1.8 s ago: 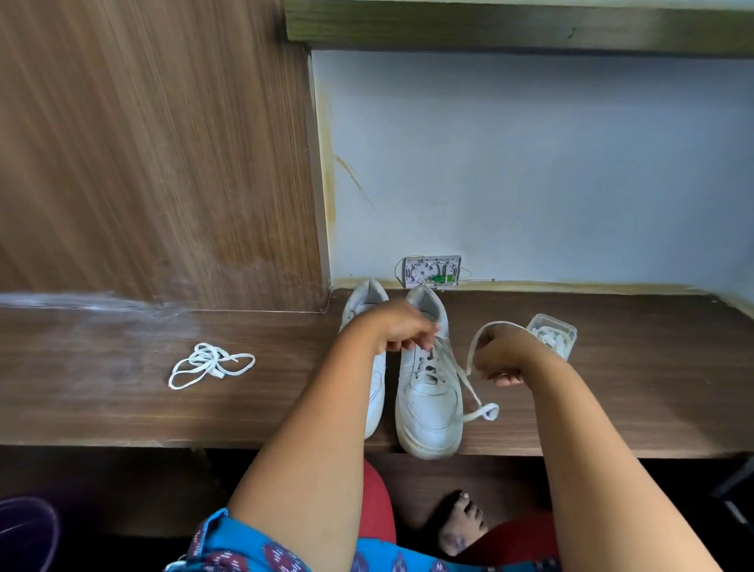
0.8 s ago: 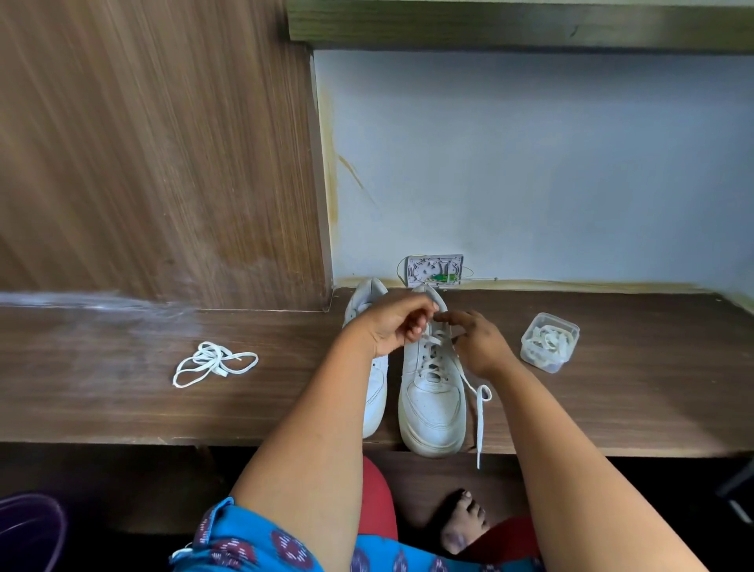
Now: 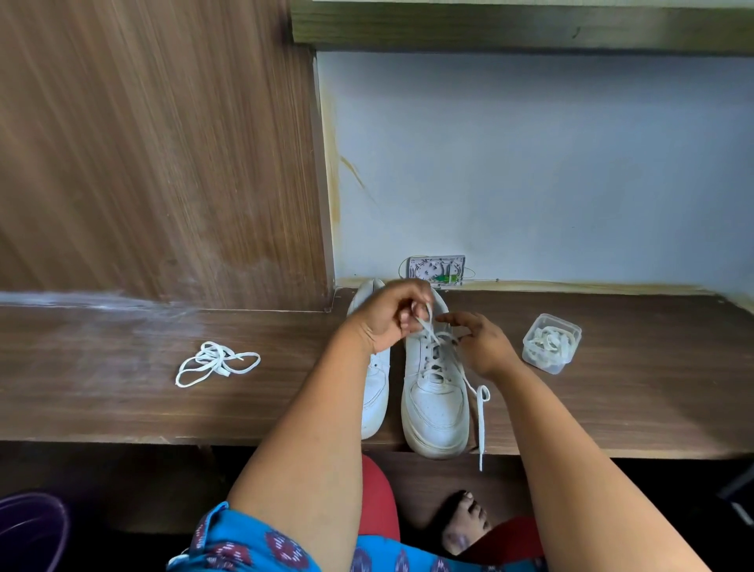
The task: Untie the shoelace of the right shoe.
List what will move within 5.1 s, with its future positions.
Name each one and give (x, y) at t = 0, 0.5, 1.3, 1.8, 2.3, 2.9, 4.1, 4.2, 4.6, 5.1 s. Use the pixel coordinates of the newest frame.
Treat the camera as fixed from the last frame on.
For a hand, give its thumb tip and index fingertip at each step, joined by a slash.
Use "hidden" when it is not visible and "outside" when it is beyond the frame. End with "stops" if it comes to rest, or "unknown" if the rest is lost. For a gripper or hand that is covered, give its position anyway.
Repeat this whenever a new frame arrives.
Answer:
white shoelace: (434, 342) (427, 340) (428, 346) (427, 368) (428, 362) (427, 355) (436, 360) (439, 355) (464, 342) (430, 369)
left hand: (437, 301)/(428, 303) (422, 286)/(413, 295) (399, 267)/(403, 272) (444, 327)/(439, 324) (426, 320)/(423, 304) (411, 328)/(412, 313) (424, 334)/(421, 316) (423, 331)/(421, 316) (434, 319)/(421, 309) (424, 324)/(422, 324)
right hand: (463, 341)/(438, 319) (467, 338)/(439, 317) (491, 276)/(497, 257) (437, 340)/(437, 350) (444, 333)/(442, 349) (447, 315)/(453, 324) (429, 337)/(455, 338) (429, 341)/(453, 337) (526, 307)/(529, 306) (433, 336)/(424, 323)

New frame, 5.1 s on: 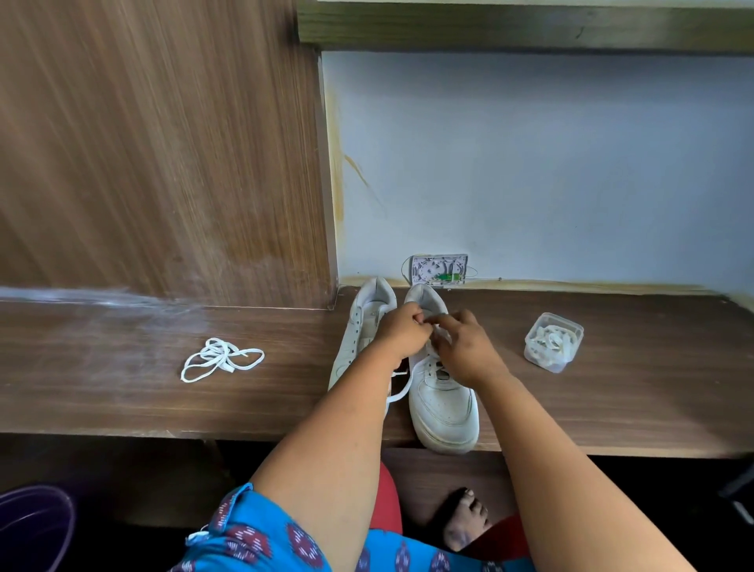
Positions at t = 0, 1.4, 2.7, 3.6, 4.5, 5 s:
white shoelace: (431, 367) (441, 354) (440, 365) (440, 369) (440, 353) (433, 334)
left hand: (426, 322)/(424, 323) (424, 331)/(424, 324) (444, 329)/(453, 321) (447, 341)/(448, 324) (440, 309)/(439, 324) (411, 282)/(417, 285)
right hand: (435, 335)/(426, 321) (456, 317)/(447, 331) (480, 334)/(452, 324) (462, 355)/(462, 320) (465, 331)/(463, 329) (465, 329)/(460, 327)

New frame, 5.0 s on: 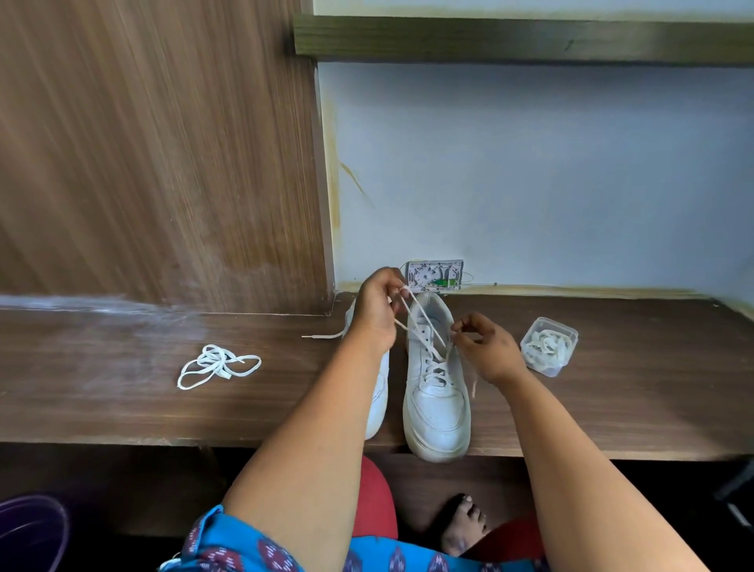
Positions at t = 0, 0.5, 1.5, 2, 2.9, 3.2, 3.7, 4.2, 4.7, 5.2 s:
white shoelace: (428, 340) (425, 350) (442, 378) (436, 389) (433, 377) (426, 392) (455, 398) (445, 382) (439, 380) (436, 367)
left hand: (406, 289)/(411, 291) (428, 285)/(432, 290) (428, 360)/(425, 362) (445, 369)/(444, 370) (429, 361)/(426, 364) (429, 357)/(426, 362) (426, 364)/(419, 363) (431, 363)/(421, 370) (431, 365)/(429, 369) (426, 321)/(416, 331)
right hand: (460, 335)/(455, 333) (457, 333)/(457, 334) (475, 305)/(475, 334) (440, 340)/(432, 337) (439, 381)/(432, 355) (420, 414)/(408, 391) (461, 403)/(464, 392) (466, 338)/(491, 297) (457, 336)/(462, 293) (456, 337)/(461, 297)

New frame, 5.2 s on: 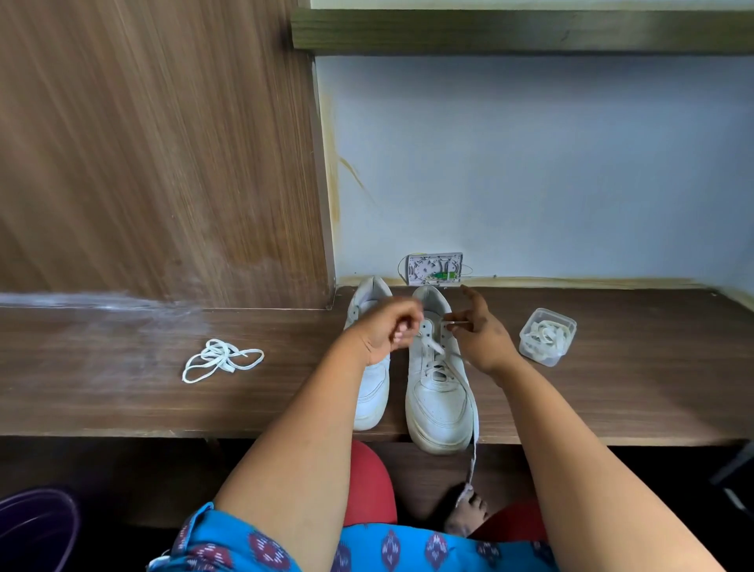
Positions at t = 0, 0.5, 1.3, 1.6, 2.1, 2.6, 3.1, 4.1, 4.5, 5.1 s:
white shoelace: (437, 356) (426, 346) (429, 369) (459, 358) (434, 360) (438, 375) (441, 366) (427, 376) (432, 368) (433, 373)
left hand: (427, 311)/(417, 321) (405, 279)/(393, 297) (385, 326)/(374, 307) (459, 375)/(448, 358) (436, 321)/(433, 319) (454, 345)/(451, 354) (445, 348)/(437, 349) (441, 355)/(433, 358) (460, 350)/(433, 356) (461, 351)/(451, 347)
right hand: (456, 327)/(460, 288) (456, 327)/(461, 288) (441, 378)/(463, 377) (453, 325)/(449, 333) (466, 335)/(438, 316) (464, 339)/(439, 319) (464, 342)/(437, 319) (462, 343)/(440, 323) (461, 341)/(443, 323) (460, 335)/(443, 323)

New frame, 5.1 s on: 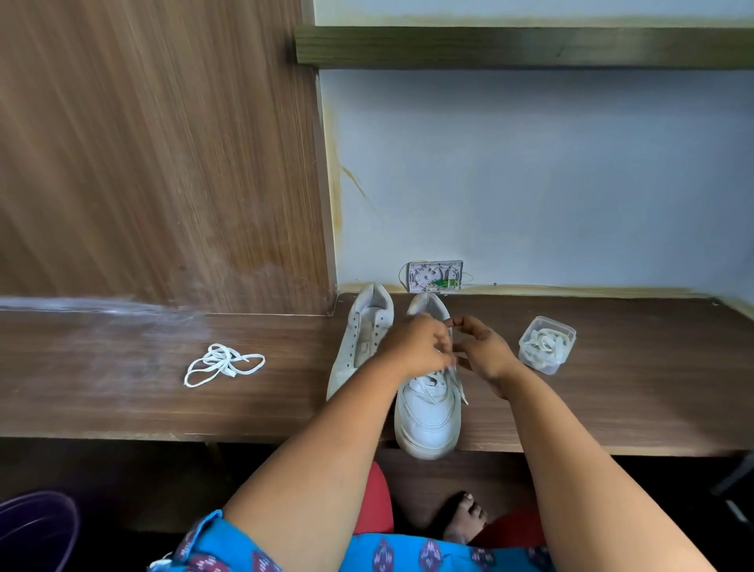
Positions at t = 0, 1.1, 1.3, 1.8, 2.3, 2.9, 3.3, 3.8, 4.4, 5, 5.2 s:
white shoelace: (431, 380) (442, 395) (437, 384) (423, 353) (455, 388) (417, 359) (419, 378) (422, 388) (434, 379) (431, 364) (452, 358)
left hand: (459, 358)/(449, 353) (447, 358)/(436, 332) (445, 359)/(436, 334) (408, 284)/(409, 299) (443, 362)/(444, 344) (370, 275)/(369, 281) (412, 348)/(421, 332) (392, 382)/(390, 380) (437, 341)/(411, 341) (407, 346)/(400, 358) (415, 349)/(402, 359)
right hand: (459, 342)/(441, 330) (460, 332)/(440, 330) (457, 334)/(437, 332) (462, 335)/(443, 332) (456, 335)/(441, 329) (441, 341)/(438, 330) (437, 377)/(436, 375) (447, 382)/(443, 389) (484, 357)/(484, 359) (462, 354)/(463, 348) (495, 320)/(500, 330)

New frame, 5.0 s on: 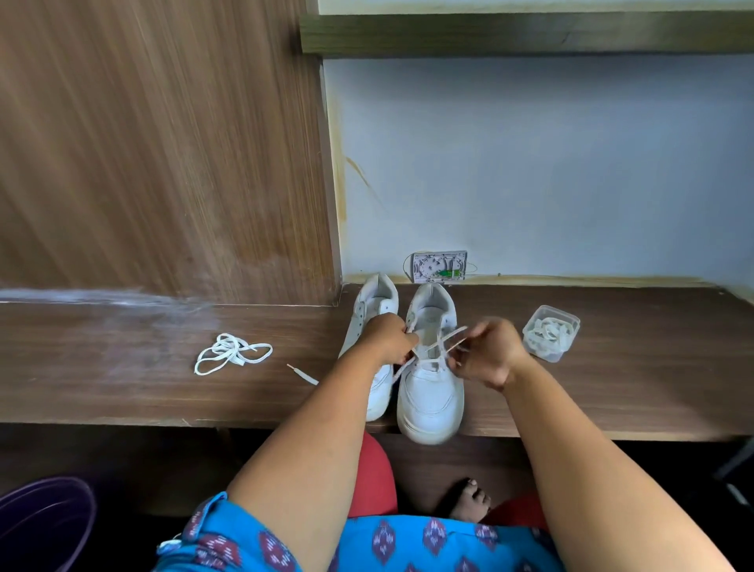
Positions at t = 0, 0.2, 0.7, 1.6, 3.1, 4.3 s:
white shoelace: (436, 351) (456, 345) (439, 357) (445, 358) (455, 368) (424, 351)
left hand: (412, 335)/(405, 346) (420, 337)/(407, 347) (419, 335)/(409, 347) (437, 317)/(435, 305) (435, 352)/(434, 342) (413, 291)/(408, 303)
right hand: (467, 341)/(468, 336) (499, 308)/(505, 318) (446, 326)/(436, 331) (446, 306)/(430, 299) (453, 333)/(444, 333) (475, 338)/(450, 337)

